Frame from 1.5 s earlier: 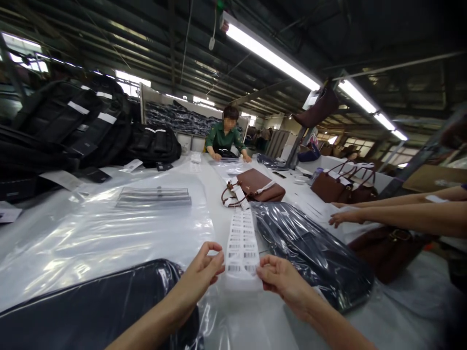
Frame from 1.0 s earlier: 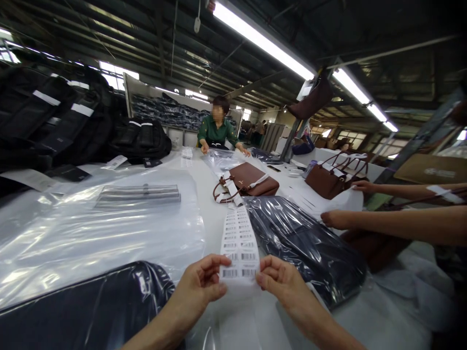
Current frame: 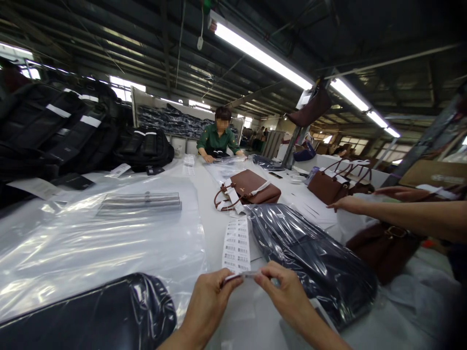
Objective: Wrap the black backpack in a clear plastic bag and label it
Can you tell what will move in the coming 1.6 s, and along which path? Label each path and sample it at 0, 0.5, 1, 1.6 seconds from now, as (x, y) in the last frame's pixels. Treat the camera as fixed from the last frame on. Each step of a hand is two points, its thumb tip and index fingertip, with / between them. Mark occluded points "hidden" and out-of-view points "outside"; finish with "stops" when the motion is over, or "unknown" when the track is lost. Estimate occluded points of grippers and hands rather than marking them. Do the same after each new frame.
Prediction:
strip of barcode labels: (236, 247) (237, 243) (218, 249) (218, 249)
small barcode sticker: (250, 274) (281, 239) outside outside
left hand: (241, 277)/(242, 288) (251, 278)/(244, 272) outside outside
right hand: (257, 274)/(256, 285) (283, 244)/(284, 243) outside outside

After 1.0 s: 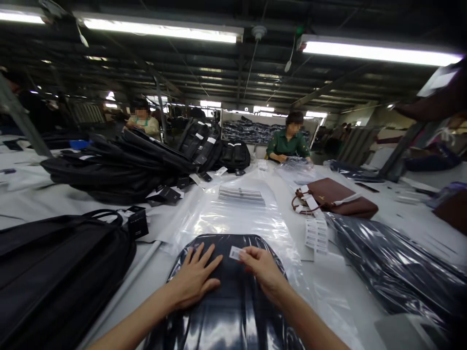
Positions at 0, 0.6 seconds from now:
right hand: (239, 252)/(238, 257) (231, 258)/(235, 269)

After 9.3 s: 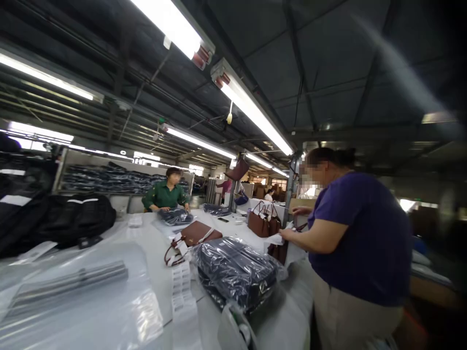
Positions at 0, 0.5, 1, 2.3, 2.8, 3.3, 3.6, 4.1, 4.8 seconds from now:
clear plastic bag: (73, 306) (73, 306) (73, 306) (73, 306) (73, 306) (73, 306) outside outside outside

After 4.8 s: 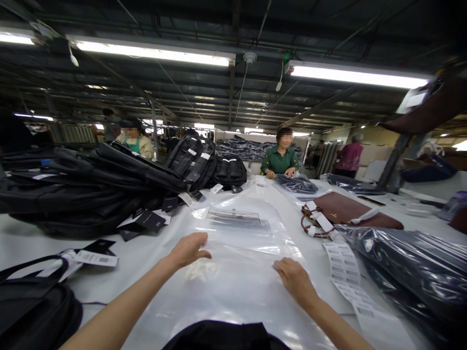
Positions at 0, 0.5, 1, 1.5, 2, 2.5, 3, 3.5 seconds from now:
clear plastic bag: (235, 264) (232, 263) (232, 261) (233, 261) (236, 263) (235, 261) (239, 268) (246, 264)
left hand: (211, 254)/(203, 247) (212, 247)/(203, 251) (207, 233)/(205, 234) (206, 242)/(210, 233) (213, 261)/(205, 252) (181, 239)/(177, 240) (173, 256)/(170, 256) (185, 268)/(164, 276)
right hand: (277, 267)/(276, 272) (281, 286)/(288, 292) (283, 288)/(285, 275) (261, 262)/(270, 263) (268, 266)/(275, 265) (301, 258)/(303, 263) (313, 267)/(314, 264) (313, 259)/(322, 263)

